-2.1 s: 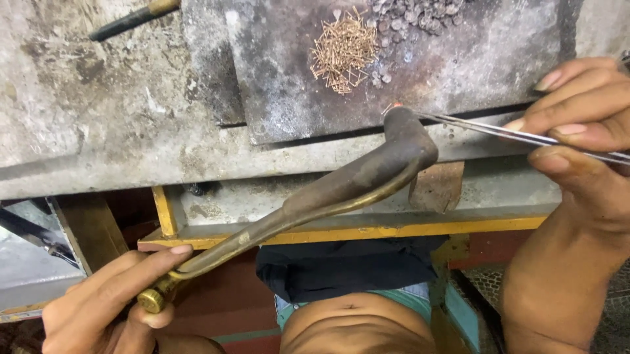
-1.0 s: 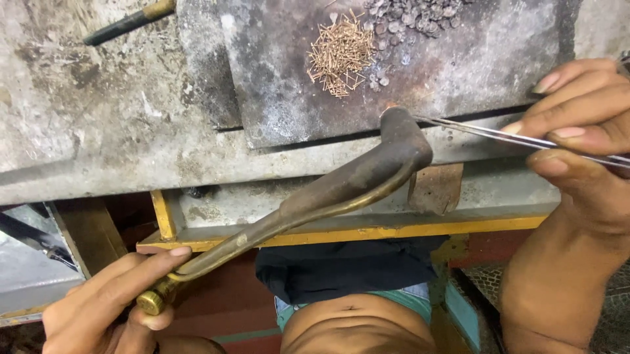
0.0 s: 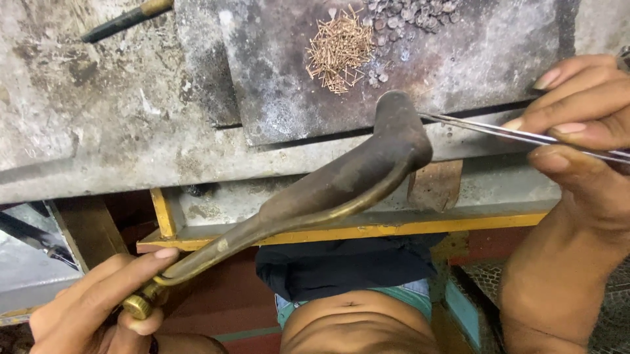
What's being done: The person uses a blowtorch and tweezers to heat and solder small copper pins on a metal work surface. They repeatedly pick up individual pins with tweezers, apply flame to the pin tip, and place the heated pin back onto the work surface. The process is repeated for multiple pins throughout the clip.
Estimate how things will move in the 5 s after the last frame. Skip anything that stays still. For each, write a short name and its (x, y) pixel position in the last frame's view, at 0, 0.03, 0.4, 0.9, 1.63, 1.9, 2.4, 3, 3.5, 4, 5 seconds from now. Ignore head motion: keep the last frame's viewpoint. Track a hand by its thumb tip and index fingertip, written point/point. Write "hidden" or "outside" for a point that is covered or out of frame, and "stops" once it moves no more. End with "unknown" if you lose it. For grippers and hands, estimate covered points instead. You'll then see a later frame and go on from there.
left hand: (144, 279)/(169, 250) (143, 278)/(168, 249) (140, 279)/(165, 249) (113, 293)/(127, 250) (127, 291)/(132, 233) (124, 286)/(117, 234) (131, 291)/(156, 248) (152, 284)/(183, 247) (157, 276)/(188, 245) (142, 278)/(177, 242) (127, 297)/(151, 255)
right hand: (545, 149)/(557, 140) (543, 148)/(556, 142) (542, 149)/(564, 137) (597, 118)/(629, 106) (564, 121)/(627, 105) (498, 136)/(547, 122) (537, 148)/(577, 139) (532, 153)/(578, 145) (526, 158)/(578, 151) (587, 122)/(629, 126) (530, 78)/(541, 74)

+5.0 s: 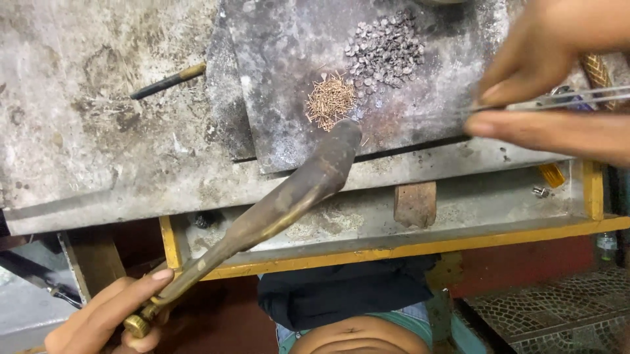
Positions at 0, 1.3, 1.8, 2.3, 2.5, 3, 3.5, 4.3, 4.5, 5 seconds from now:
left hand: (147, 311)/(171, 271) (162, 308)/(188, 270) (178, 296)/(201, 269) (183, 293)/(201, 266) (184, 295)/(201, 266) (187, 294)/(203, 264) (186, 287)/(205, 263) (176, 288)/(201, 264) (171, 286)/(198, 264) (165, 294)/(186, 265)
right hand: (483, 117)/(493, 114) (504, 172)/(530, 165) (491, 175)/(514, 174) stops

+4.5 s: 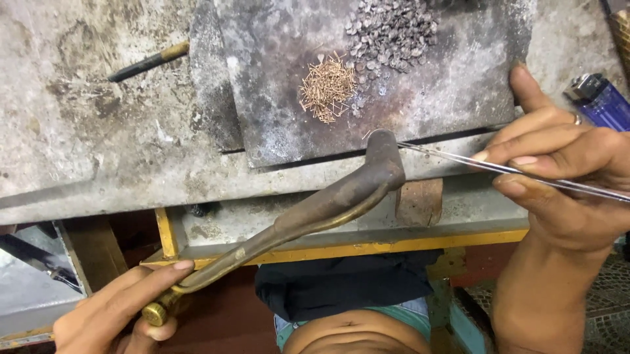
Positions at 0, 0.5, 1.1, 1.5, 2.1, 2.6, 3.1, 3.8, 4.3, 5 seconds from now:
small metal disc: hidden hidden hidden hidden hidden hidden (365, 114) (388, 120) (404, 124) (404, 124)
left hand: (155, 286)/(185, 262) (147, 296)/(172, 262) (134, 305)/(154, 264) (129, 313)/(139, 260) (134, 312)/(130, 258) (114, 311)/(125, 271) (121, 306)/(142, 264) (171, 285)/(196, 255) (181, 284)/(201, 250) (158, 294)/(187, 255)
right hand: (505, 173)/(534, 172) (507, 172)/(536, 171) (506, 172)/(535, 172) (601, 113)/outside outside (465, 156)/(506, 135) (480, 147)/(514, 137) (543, 141)/(582, 134) (503, 164)/(546, 154) (546, 138)/(586, 129)

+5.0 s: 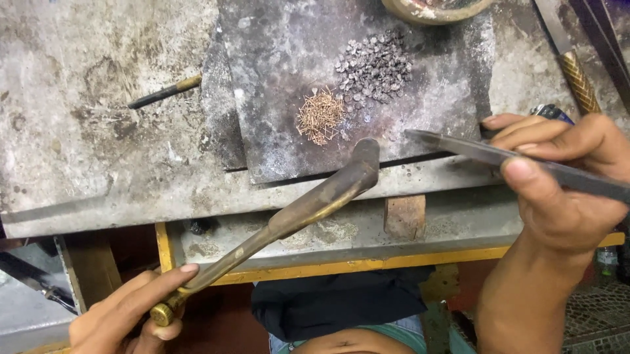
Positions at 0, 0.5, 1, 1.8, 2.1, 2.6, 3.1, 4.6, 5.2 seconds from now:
left hand: (165, 300)/(192, 265) (165, 295)/(192, 264) (165, 300)/(192, 264) (186, 293)/(206, 263) (187, 293)/(207, 264) (147, 311)/(164, 273) (131, 308)/(148, 273) (179, 307)/(195, 277) (187, 293)/(202, 269)
right hand: (506, 160)/(537, 153) (492, 178)/(522, 169) (494, 166)/(523, 155) (514, 161)/(535, 155) (501, 175)/(525, 166) (519, 166)/(531, 159) (472, 149)/(497, 168) (516, 176)/(532, 163) (516, 184)/(524, 168)

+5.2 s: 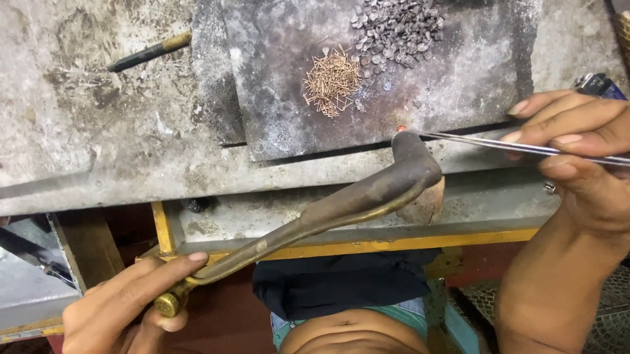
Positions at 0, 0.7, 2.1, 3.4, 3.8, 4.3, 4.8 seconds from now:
left hand: (178, 282)/(195, 255) (166, 280)/(194, 258) (157, 297)/(187, 260) (169, 276)/(198, 256) (172, 278)/(200, 253) stops
right hand: (551, 164)/(563, 145) (557, 164)/(550, 154) (565, 164)/(557, 151) (554, 160)/(541, 155) (554, 164)/(543, 156) (554, 164)/(538, 159) (558, 167)/(550, 151)

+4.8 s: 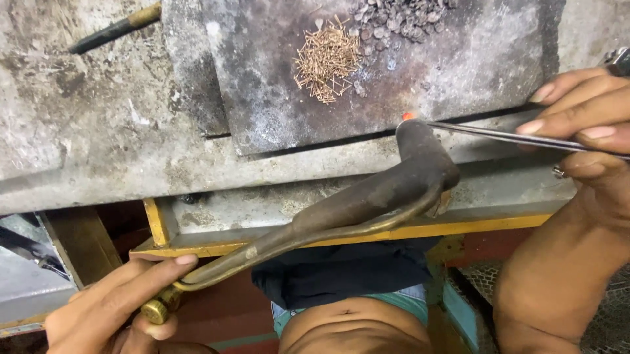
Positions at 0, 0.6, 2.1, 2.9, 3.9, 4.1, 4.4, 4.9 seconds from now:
left hand: (162, 287)/(190, 256) (133, 300)/(165, 259) (135, 294)/(135, 245) (125, 303)/(149, 257) (156, 289)/(188, 254) (150, 286)/(183, 256) (147, 286)/(175, 258) (127, 296)/(149, 259)
right hand: (582, 158)/(574, 140) (581, 155)/(570, 143) outside (527, 155)/(574, 153) (523, 176)/(575, 161) (532, 169)/(581, 151) (526, 173)/(570, 154) (546, 154)/(591, 130)

